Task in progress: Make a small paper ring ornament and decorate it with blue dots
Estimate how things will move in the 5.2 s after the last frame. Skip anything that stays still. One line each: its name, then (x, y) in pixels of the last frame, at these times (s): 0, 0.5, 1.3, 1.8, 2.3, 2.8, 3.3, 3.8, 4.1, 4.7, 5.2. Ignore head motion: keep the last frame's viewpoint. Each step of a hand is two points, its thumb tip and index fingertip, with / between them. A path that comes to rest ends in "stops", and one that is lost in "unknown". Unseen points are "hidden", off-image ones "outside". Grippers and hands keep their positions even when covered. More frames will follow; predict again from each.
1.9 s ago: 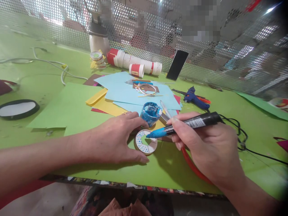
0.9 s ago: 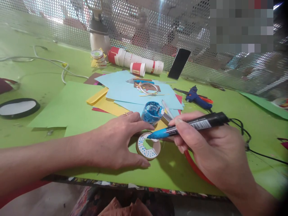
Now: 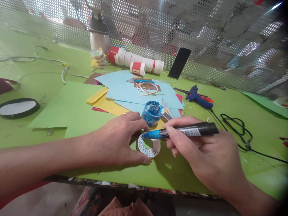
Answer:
black marker with blue paint-covered tip: (180, 131) (178, 131) (179, 134) (184, 133) (179, 134) (179, 137) (179, 136) (184, 134) (213, 123) (180, 101) (175, 101)
left hand: (149, 159)/(148, 135) (149, 159)/(148, 135) (146, 155)/(153, 139) (147, 159)/(152, 134) (148, 156)/(152, 134) (147, 156)/(152, 134) (147, 155)/(152, 135) (148, 155)/(152, 135) (149, 156)/(151, 139) stops
right hand: (167, 130)/(165, 134) (165, 130)/(163, 133) (164, 132)/(163, 135) (169, 130)/(168, 133) (165, 132)/(163, 137) (163, 136)/(162, 139) (162, 137)/(160, 138) (169, 132)/(167, 136) (193, 116)/(192, 118) (170, 101)/(169, 105) (161, 102)/(160, 105)

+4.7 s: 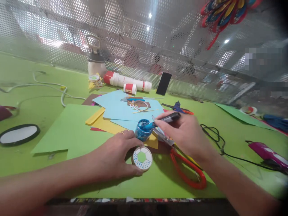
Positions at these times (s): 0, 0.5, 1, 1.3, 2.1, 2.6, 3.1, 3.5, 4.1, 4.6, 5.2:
black marker with blue paint-covered tip: (163, 121) (160, 120) (175, 116) (180, 127) (162, 141) (161, 142) (164, 142) (164, 142) (162, 143) (163, 145) (164, 147)
right hand: (156, 121)/(156, 123) (150, 122)/(150, 123) (169, 114)/(168, 117) (176, 121)/(175, 125) (155, 139)/(154, 144) (152, 142)/(154, 145) (156, 139)/(158, 144) (155, 141)/(157, 144) (154, 143)/(155, 145) (154, 144)/(156, 148) (154, 144)/(158, 150)

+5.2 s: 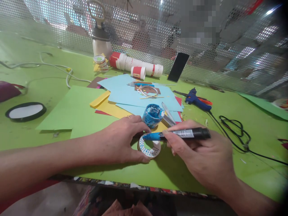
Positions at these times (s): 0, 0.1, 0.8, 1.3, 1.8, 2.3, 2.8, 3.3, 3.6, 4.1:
black marker with blue paint-covered tip: (177, 135) (176, 135) (184, 133) (178, 133) (176, 133) (175, 132) (175, 133) (189, 131) (179, 133) (177, 133)
right hand: (164, 132)/(168, 138) (165, 132)/(169, 139) (172, 128)/(173, 133) (167, 129)/(169, 135) (165, 129)/(168, 135) (165, 129)/(168, 137) (165, 130)/(168, 137) (175, 123)/(177, 133) (169, 129)/(167, 132) (167, 130)/(166, 133)

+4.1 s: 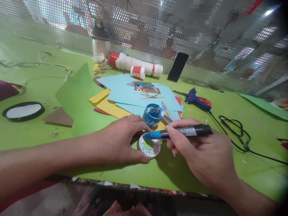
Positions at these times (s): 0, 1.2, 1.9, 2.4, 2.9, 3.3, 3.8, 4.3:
black marker with blue paint-covered tip: (177, 133) (177, 136) (193, 132) (216, 109) (177, 100) (169, 104) (197, 106) (181, 124)
right hand: (167, 129)/(166, 133) (164, 133)/(166, 138) (178, 125)/(176, 128) (216, 103)/(204, 104) (173, 95)/(175, 114) (163, 103)/(160, 111) (206, 88)/(189, 105) (181, 114)/(175, 126)

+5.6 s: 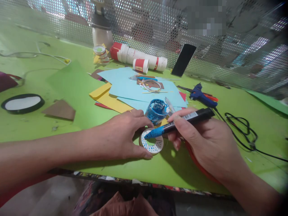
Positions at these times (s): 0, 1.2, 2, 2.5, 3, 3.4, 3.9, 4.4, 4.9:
black marker with blue paint-covered tip: (179, 124) (191, 126) (184, 127) (182, 127) (178, 123) (201, 122) (185, 125) (183, 126) (182, 125)
right hand: (174, 118)/(170, 125) (175, 120)/(177, 129) (169, 123)/(171, 129) (167, 123)/(169, 129) (164, 120)/(166, 126) (180, 117)/(180, 124) (170, 121)/(172, 129) (168, 122)/(170, 128) (167, 123)/(171, 130)

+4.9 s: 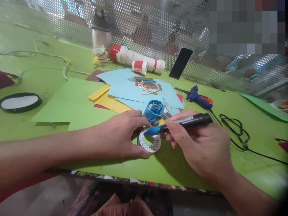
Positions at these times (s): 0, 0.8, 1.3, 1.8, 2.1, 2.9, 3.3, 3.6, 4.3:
black marker with blue paint-covered tip: (178, 125) (192, 122) (184, 126) (181, 127) (179, 127) (177, 125) (189, 122) (184, 124) (179, 126)
right hand: (164, 122)/(168, 130) (182, 114)/(181, 125) (172, 119)/(172, 128) (168, 122)/(168, 130) (168, 124)/(169, 132) (164, 121)/(169, 133) (178, 115)/(178, 126) (171, 119)/(171, 126) (167, 121)/(168, 129)

